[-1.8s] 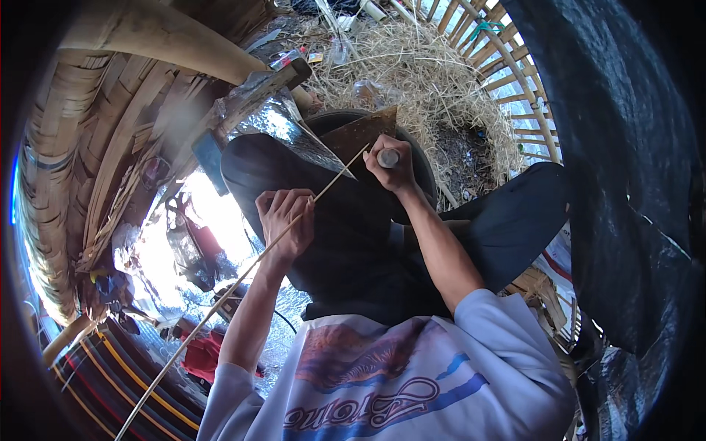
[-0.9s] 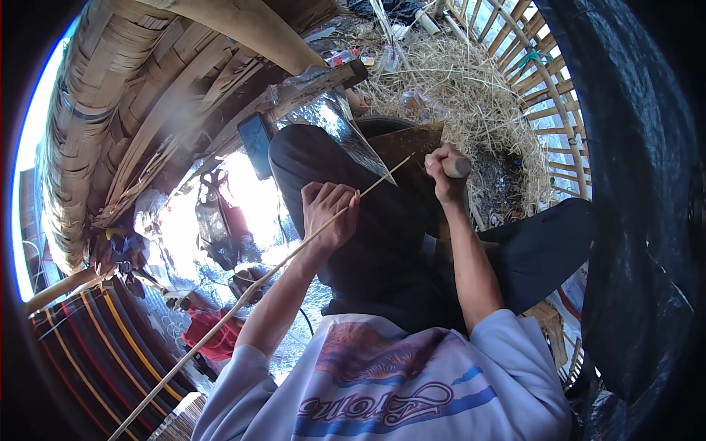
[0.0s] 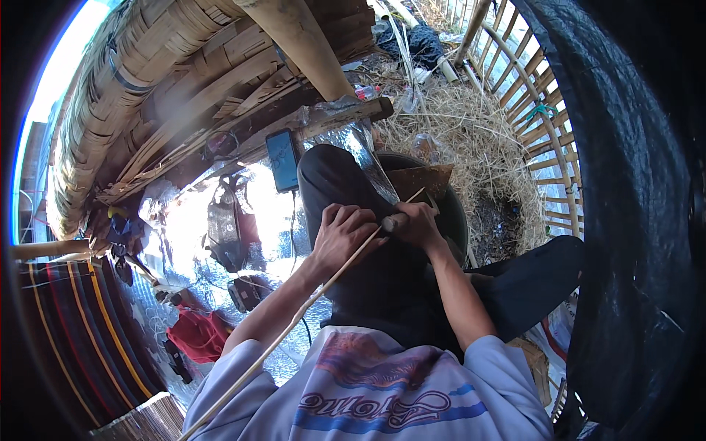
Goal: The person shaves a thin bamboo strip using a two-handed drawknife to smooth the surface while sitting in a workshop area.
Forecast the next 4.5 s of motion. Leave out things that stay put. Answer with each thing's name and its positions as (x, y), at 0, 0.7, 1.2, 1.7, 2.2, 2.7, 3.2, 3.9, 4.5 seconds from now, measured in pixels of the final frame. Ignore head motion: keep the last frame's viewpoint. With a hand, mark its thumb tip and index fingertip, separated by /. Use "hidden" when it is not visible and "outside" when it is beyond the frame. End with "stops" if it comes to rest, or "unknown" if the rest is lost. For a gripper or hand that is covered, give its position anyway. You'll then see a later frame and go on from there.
long thin bamboo strip: (309, 304) (300, 315) (299, 316) (300, 318) (299, 316) (299, 314) stops
left hand: (373, 235)/(370, 225) (282, 183)/(279, 169) (278, 181)/(279, 165) (271, 174)/(275, 157) (261, 180)/(278, 160) (259, 182)/(279, 160) (255, 183)/(274, 160) (256, 185)/(272, 161) (260, 185)/(280, 167)

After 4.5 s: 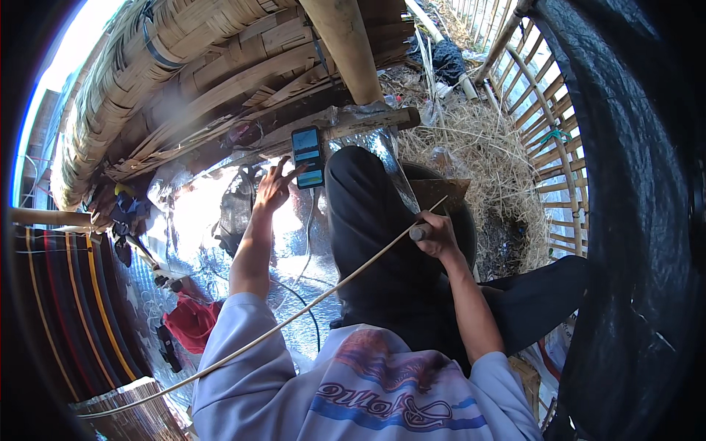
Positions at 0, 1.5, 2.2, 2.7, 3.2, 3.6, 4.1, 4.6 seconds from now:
long thin bamboo strip: (306, 309) (305, 306) (305, 302) (304, 301) (303, 300) (304, 299) (304, 298) (291, 296)
left hand: (281, 180)/(303, 164) (282, 177)/(303, 156) (282, 176)/(299, 151) (283, 175)/(303, 155) (279, 178)/(297, 150) (281, 173)/(300, 151) (290, 169)/(303, 144) (366, 165)/(367, 148)

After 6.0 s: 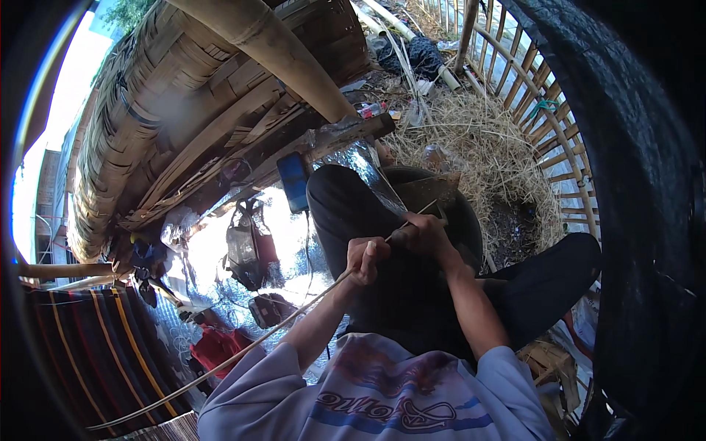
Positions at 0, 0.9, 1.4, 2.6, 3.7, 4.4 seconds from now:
long thin bamboo strip: (290, 319) (304, 320) (304, 321) (306, 322) (305, 314) (306, 310)
knife with long wooden handle: (415, 230) (462, 207) (455, 218) (452, 223) (442, 218) (459, 212)
right hand: (401, 235)/(403, 221) (464, 194)/(470, 199) (442, 208)/(450, 214) (431, 215)/(441, 220) (426, 215)/(435, 224) (449, 203)/(454, 209)

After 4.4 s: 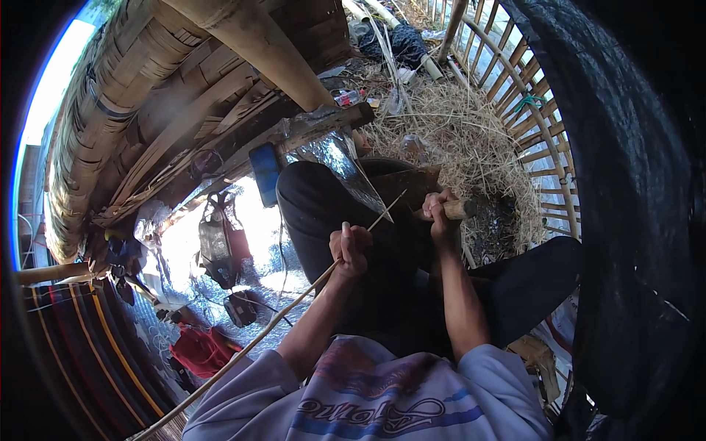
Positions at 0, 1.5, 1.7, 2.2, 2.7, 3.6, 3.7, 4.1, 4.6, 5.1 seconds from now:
long thin bamboo strip: (282, 313) (281, 316) (278, 319) (282, 318) (269, 313) (256, 288) (256, 283) (258, 281) (258, 283) (278, 299)
knife with long wooden handle: (441, 211) (434, 211) (436, 217) (428, 219) (445, 210) (448, 208) (454, 204) (440, 203) (442, 205) (438, 199)
left hand: (344, 226)/(368, 242) (344, 221)/(372, 239) (338, 221)/(369, 235) (344, 219)/(375, 234) (335, 217)/(368, 226) (329, 203)/(359, 209) (329, 202)/(360, 208) (331, 201)/(358, 206) (332, 200)/(357, 208) (348, 208)/(367, 213)
right hand: (431, 201)/(436, 207) (418, 209)/(422, 211) (421, 215)/(426, 214) (413, 210)/(420, 215) (435, 197)/(440, 205) (438, 194)/(441, 201) (450, 191)/(451, 198) (427, 191)/(432, 199) (428, 197)/(433, 207) (418, 195)/(429, 202)

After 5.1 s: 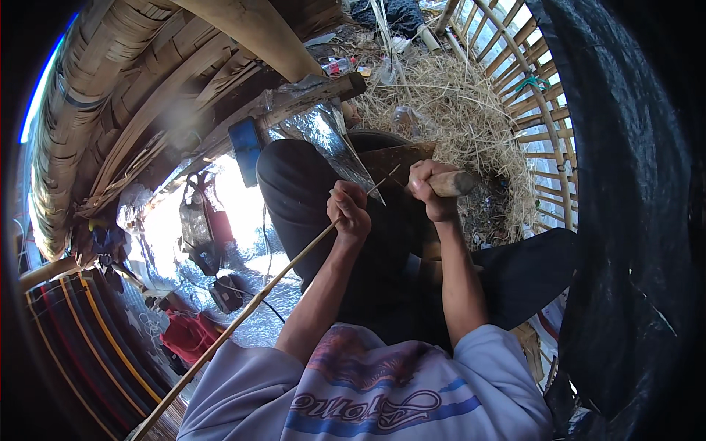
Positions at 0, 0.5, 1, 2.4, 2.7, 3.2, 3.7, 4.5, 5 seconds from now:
long thin bamboo strip: (263, 294) (265, 304) (255, 296) (227, 268) (226, 269) (223, 268) (226, 272) (230, 272) (217, 236)
knife with long wooden handle: (434, 185) (438, 186) (440, 192) (447, 191) (446, 192) (446, 194) (452, 185) (452, 181) (443, 173)
left hand: (334, 194)/(355, 197) (346, 199)/(364, 202) (336, 197)/(355, 201) (317, 181)/(341, 191) (317, 181)/(342, 190) (320, 181)/(345, 188) (319, 179)/(344, 189) (330, 173)/(341, 166) (333, 167)/(353, 163)
right hand: (412, 181)/(423, 188) (414, 182)/(427, 191) (428, 183)/(433, 192) (489, 181)/(477, 189) (488, 186)/(476, 192) (488, 187)/(474, 193) (456, 172)/(453, 183) (449, 162)/(450, 173) (440, 165)/(441, 167)

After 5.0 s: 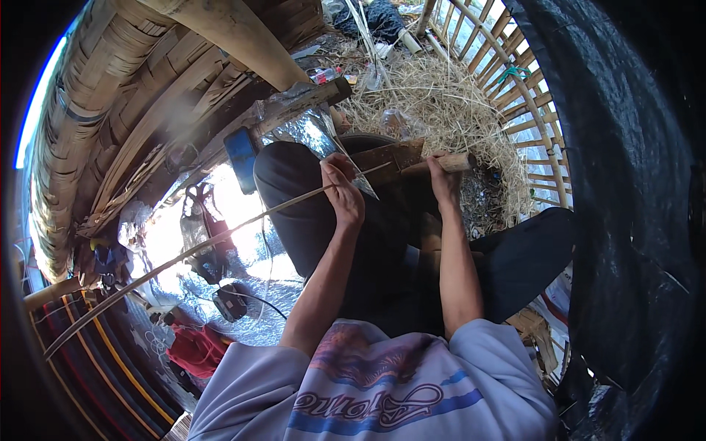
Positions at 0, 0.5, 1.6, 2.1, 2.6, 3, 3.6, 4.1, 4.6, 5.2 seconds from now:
long thin bamboo strip: (217, 238) (206, 159) (204, 160) (206, 149) (205, 165) (204, 172) (211, 172) (213, 169) (214, 184) (214, 175)
knife with long wooden handle: (432, 165) (437, 166) (419, 177) (425, 179) (424, 175) (429, 170) (420, 172) (432, 162) stops
left hand: (325, 164)/(344, 161) (325, 143)/(341, 147) (322, 144)/(336, 146) (324, 140)/(338, 148) (331, 140)/(345, 151) (334, 139)/(348, 151) (342, 140)/(355, 154) (351, 143)/(364, 158) stops
right hand: (429, 157)/(431, 159) (431, 152)/(434, 159) (406, 166)/(415, 172) (407, 170)/(415, 175) (406, 168)/(414, 173) (414, 164)/(423, 170) (403, 167)/(411, 173) (412, 162)/(423, 166) stops

